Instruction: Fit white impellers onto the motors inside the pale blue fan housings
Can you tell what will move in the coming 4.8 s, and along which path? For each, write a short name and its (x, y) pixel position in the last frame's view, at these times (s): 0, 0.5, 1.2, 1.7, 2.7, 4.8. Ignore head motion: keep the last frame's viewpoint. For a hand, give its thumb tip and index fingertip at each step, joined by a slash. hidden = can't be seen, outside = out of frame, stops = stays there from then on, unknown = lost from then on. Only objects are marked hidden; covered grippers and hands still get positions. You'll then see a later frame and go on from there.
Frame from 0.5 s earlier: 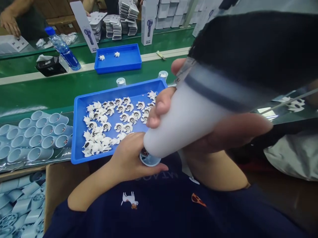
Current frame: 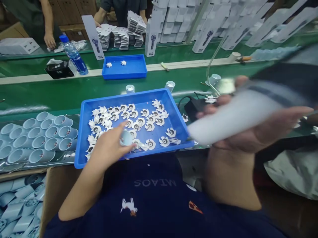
white dispenser bottle with green lid: (263, 96) (265, 114) (265, 114) (265, 114) (265, 114) (256, 104)
pale blue fan housing: (126, 138) (108, 134) (110, 135) (119, 137) (143, 145) (132, 88)
white impeller: hidden hidden (158, 137) (155, 133) (150, 144) hidden
left hand: (134, 146)/(128, 125) (119, 136)/(111, 126) (120, 138)/(114, 128) (127, 144)/(120, 127) (146, 154)/(147, 138) (116, 147)/(104, 127)

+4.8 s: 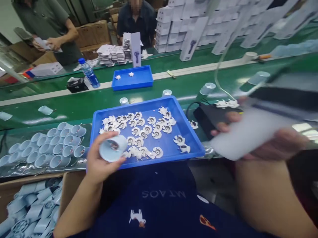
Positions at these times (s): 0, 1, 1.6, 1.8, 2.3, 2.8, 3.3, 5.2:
white dispenser bottle with green lid: (268, 112) (216, 117) (268, 111) (285, 110) (285, 110) (285, 110) (285, 110) hidden
pale blue fan housing: (113, 148) (165, 170) (120, 140) (119, 141) (119, 141) (112, 137) (142, 156) (127, 99)
white impeller: hidden hidden hidden hidden hidden (168, 118) (165, 144) hidden
left hand: (122, 155)/(112, 136) (186, 185)/(170, 165) (129, 140)/(121, 129) (129, 141)/(122, 132) (129, 143)/(121, 133) (120, 138)/(111, 128) (152, 163)/(143, 144) (78, 125)/(67, 119)
right hand: (274, 110)/(214, 110) (213, 135)/(179, 124) (237, 123)/(270, 103) (191, 131)/(186, 123) (176, 120)/(173, 123) (169, 121)/(167, 122) (169, 146)/(160, 143) unknown

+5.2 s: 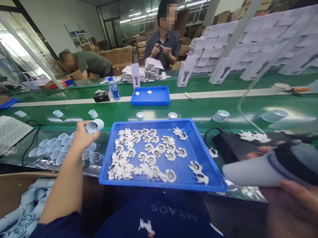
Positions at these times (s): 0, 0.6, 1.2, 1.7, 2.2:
white dispenser bottle with green lid: hidden (289, 141) (280, 156) (304, 145) (312, 148)
pale blue fan housing: (94, 126) (183, 190) (190, 196) (165, 176) (129, 151)
left hand: (99, 132)/(92, 125) (189, 212)/(188, 174) (214, 221)/(189, 190) (170, 192)/(168, 157) (136, 152)/(130, 143)

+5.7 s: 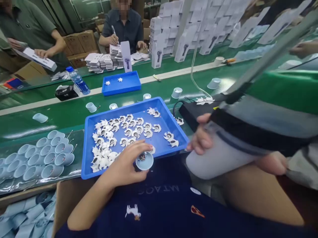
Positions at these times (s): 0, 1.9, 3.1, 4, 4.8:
white dispenser bottle with green lid: (248, 132) (244, 101) stops
pale blue fan housing: (145, 161) (110, 141) (106, 140) (140, 153) (132, 141)
white impeller: (157, 128) (157, 128) (154, 131) (155, 140) (130, 142)
left hand: (144, 168)/(152, 150) (120, 144)/(114, 138) (114, 143)/(105, 133) (143, 161)/(141, 139) (130, 148)/(128, 129)
right hand: (260, 154)/(189, 117) (166, 125)/(161, 118) (153, 135)/(155, 131) (160, 141)/(152, 138) (161, 146)/(157, 142)

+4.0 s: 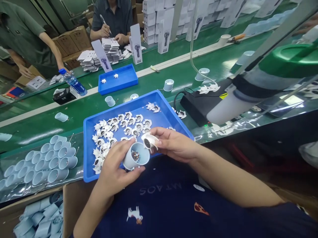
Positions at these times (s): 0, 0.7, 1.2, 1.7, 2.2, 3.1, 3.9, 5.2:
white dispenser bottle with green lid: (256, 86) (256, 86) (256, 86) (248, 95) (263, 94) (194, 98) (243, 94) (243, 94)
pale blue fan housing: (136, 156) (125, 144) (117, 124) (109, 105) stops
pale blue fan housing: (110, 101) (110, 101) (110, 101) (112, 117) (116, 156) (158, 172) (114, 141) (118, 154)
white impeller: (150, 141) (126, 145) hidden hidden hidden hidden hidden hidden
left hand: (141, 163)/(137, 141) (127, 150)/(123, 131) unknown
right hand: (155, 143)/(148, 138) (159, 146)/(154, 142) (201, 138)/(191, 137) (250, 102)/(242, 86) (285, 95)/(216, 85) (196, 116)/(155, 111) unknown

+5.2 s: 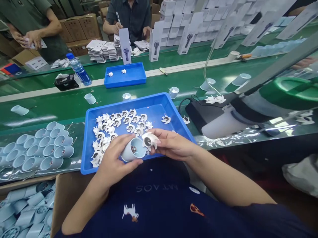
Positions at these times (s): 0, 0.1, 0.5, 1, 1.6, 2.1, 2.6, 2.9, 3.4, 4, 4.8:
white dispenser bottle with green lid: (258, 109) (258, 109) (258, 109) (258, 109) (258, 109) (258, 109) (258, 109) (258, 116) hidden hidden (241, 92)
pale blue fan housing: (134, 149) (137, 149) (145, 144) (146, 141) (136, 138) (118, 87) (123, 88) (127, 89) (136, 92) stops
pale blue fan housing: (90, 99) (90, 99) (90, 99) (90, 99) (90, 99) (90, 99) (90, 99) (95, 69) (145, 149) (156, 168) (120, 137)
white impeller: (150, 141) (150, 142) (155, 136) (153, 141) (134, 141) (116, 89) hidden hidden hidden hidden hidden
left hand: (140, 157)/(136, 137) (142, 157)/(138, 137) (144, 155)/(140, 135) (145, 153)/(142, 134) (139, 149)/(135, 130) (120, 97)/(117, 87) unknown
right hand: (155, 142)/(147, 138) (156, 141)/(148, 138) (162, 135)/(151, 132) (156, 144)/(151, 137) (149, 149)/(148, 143) (183, 140)/(177, 139) (267, 126)/(260, 113) (225, 126)/(225, 112) (283, 83)/(205, 81) (239, 122)/(182, 115) (175, 120)/(179, 103)

